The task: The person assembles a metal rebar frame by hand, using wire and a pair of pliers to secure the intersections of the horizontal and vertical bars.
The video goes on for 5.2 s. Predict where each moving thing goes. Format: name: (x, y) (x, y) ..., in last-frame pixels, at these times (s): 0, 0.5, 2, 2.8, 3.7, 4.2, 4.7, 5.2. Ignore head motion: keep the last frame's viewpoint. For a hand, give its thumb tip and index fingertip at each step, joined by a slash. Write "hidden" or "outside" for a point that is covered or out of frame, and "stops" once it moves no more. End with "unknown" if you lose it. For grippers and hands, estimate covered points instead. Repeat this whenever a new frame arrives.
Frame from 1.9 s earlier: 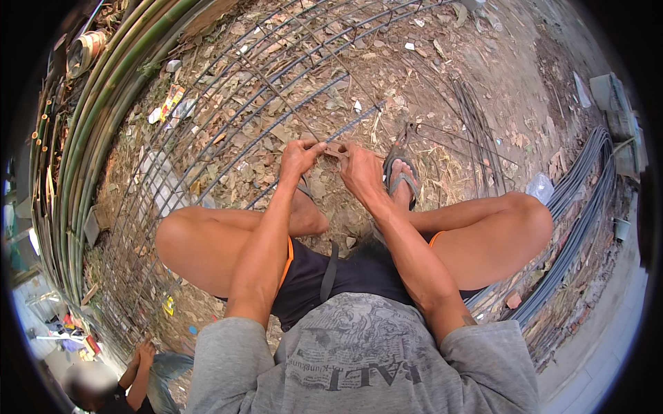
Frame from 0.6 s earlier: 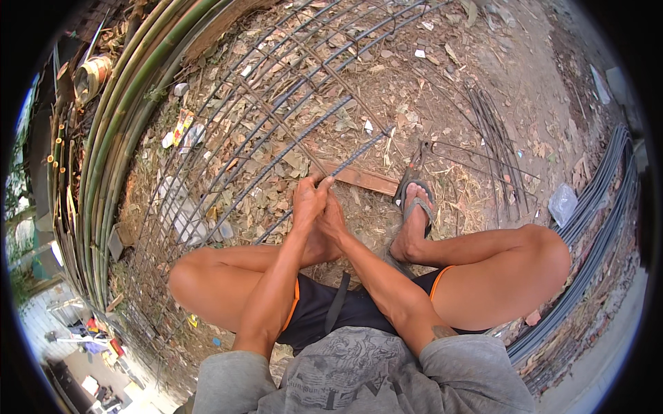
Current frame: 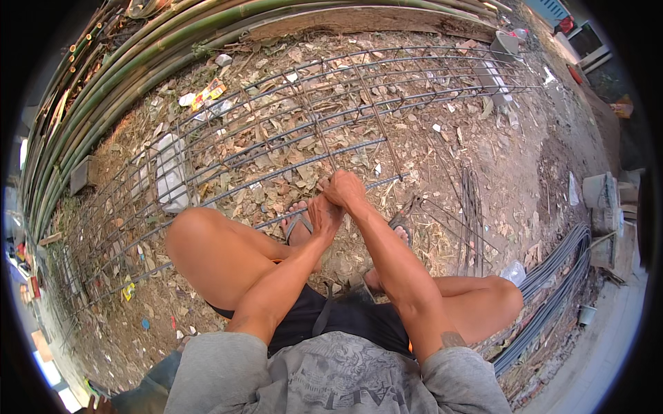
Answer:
metal pliers: (402, 214) (402, 214) (402, 214) (396, 213) (373, 216) (353, 219) (358, 217) (366, 217)
thin tie wire: (326, 191) (344, 199) (337, 200) (330, 197) (341, 197) stops
right hand: (322, 176)/(334, 180) (351, 203)/(350, 205) (357, 203)/(354, 208) (391, 210)/(399, 214) (373, 235)/(375, 207) (360, 237)/(361, 213) (365, 235)/(364, 213) (369, 241)/(379, 228)

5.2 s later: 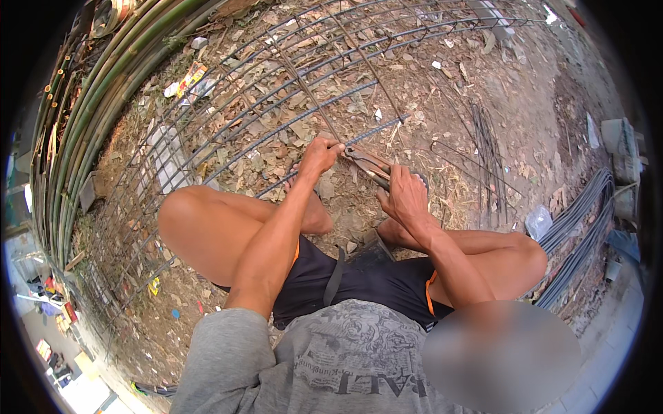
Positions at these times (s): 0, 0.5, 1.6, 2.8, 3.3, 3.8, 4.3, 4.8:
metal pliers: (371, 166) (371, 169) (372, 166) (372, 193) (407, 138) (402, 142) (396, 147) (389, 153)
thin tie wire: hidden hidden hidden hidden hidden (280, 230) (269, 235) (194, 271)
left hand: (344, 148)/(339, 147) (345, 146)/(341, 146) (346, 145)/(341, 144) (312, 100)/(314, 106) (195, 226)/(203, 224) (286, 231)/(278, 227) (273, 238)/(271, 237) (193, 273)/(193, 269)
right hand: (381, 191)/(390, 176) (376, 195)/(379, 175) (395, 186)/(404, 168) (379, 201)/(368, 208) (405, 155)/(399, 152) (410, 189)/(407, 187) (411, 213)/(409, 212) (394, 152)/(396, 142)

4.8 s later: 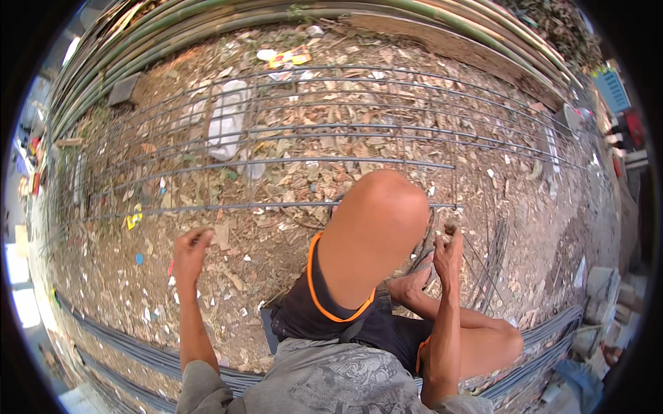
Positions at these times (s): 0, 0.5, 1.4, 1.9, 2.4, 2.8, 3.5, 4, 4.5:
thin tie wire: (209, 233) (466, 246) (448, 265) (439, 256) (451, 243) (446, 245) (410, 160) (404, 165) hidden
left hand: (209, 234)/(209, 230) (442, 250)/(458, 242) (405, 275)/(412, 271) (399, 267)/(403, 271) (410, 248)/(414, 254) (424, 250)/(428, 255) (402, 166)/(402, 163) (401, 168)/(401, 165) (399, 213)/(403, 160)
right hand: (444, 232)/(447, 224) (479, 251)/(469, 235) (497, 241)/(492, 230) (499, 236)/(494, 227) (503, 228)/(502, 220) (491, 212)/(493, 199) (430, 152)/(423, 155) (420, 157)/(418, 157) (413, 198)/(415, 203)

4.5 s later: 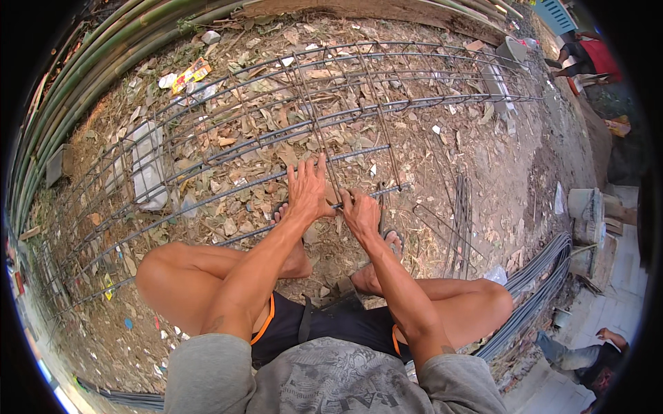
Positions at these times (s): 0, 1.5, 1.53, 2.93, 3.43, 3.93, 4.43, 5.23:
left hand: (336, 209)/(322, 153) (328, 158)/(321, 162) (331, 158)/(324, 160) (338, 155)/(331, 157) (334, 160)/(329, 158) (334, 158)/(328, 159) (334, 157)/(328, 160) (339, 151)/(322, 166)
right hand: (345, 191)/(350, 192) (368, 140)/(366, 148) (372, 140)/(370, 150) (344, 135)/(343, 135) (336, 147)/(341, 144) (337, 163)/(336, 169) (338, 160)/(338, 169) (346, 158)/(350, 159)

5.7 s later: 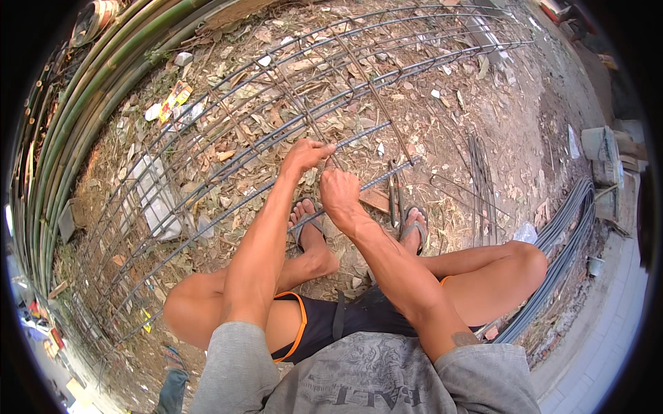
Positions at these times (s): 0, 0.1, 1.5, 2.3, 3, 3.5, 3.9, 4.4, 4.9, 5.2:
metal pliers: (395, 195) (395, 195) (395, 195) (395, 195) (395, 195) (393, 192) (430, 189) (402, 139) (351, 141) (350, 145)
thin tie wire: (330, 158) (329, 160) (319, 151) (335, 146) (337, 148) (328, 151) (330, 149) (340, 146) stops
left hand: (336, 148)/(325, 152) (334, 149)/(323, 154) (329, 147)/(322, 152) (335, 153)/(332, 146) (335, 154)/(332, 147) (329, 155)/(325, 150) (332, 151)/(329, 146) (337, 152)/(335, 145) stops
right hand: (329, 180)/(332, 162) (327, 185)/(331, 167) (306, 131)/(317, 130) (343, 145)/(338, 143) (346, 149)/(348, 147) (386, 214)/(403, 206) (430, 204)/(428, 207) (450, 154)/(419, 126) (401, 127)/(363, 116) (395, 127)/(369, 121)

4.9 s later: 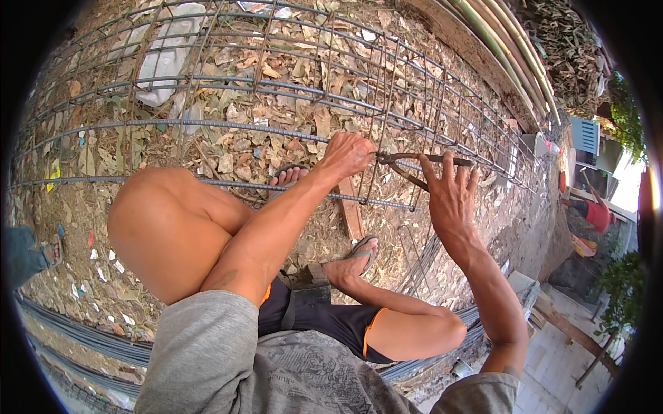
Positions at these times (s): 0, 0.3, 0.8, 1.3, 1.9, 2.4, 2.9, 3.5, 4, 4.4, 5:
metal pliers: (412, 166) (406, 167) (404, 167) (405, 166) (403, 166) (403, 162) (406, 168) (417, 184) (365, 221) (340, 209) hidden
left hand: (370, 156)/(370, 153) (369, 154)/(370, 152) (365, 149)/(362, 158) (372, 155)/(374, 151) (366, 151)/(367, 151) (371, 154)/(375, 151) (373, 157)/(374, 151) (401, 167)/(407, 156) (360, 82)/(365, 89) unknown
right hand: (446, 186)/(429, 156) (441, 182)/(427, 162) (419, 185)/(431, 184) (431, 178)/(432, 158) (419, 188)/(432, 180) (426, 171)/(434, 152) (439, 183)/(437, 164) (417, 193)/(418, 202) (377, 242)/(369, 225) (333, 230)/(344, 211) (349, 239)/(357, 222)

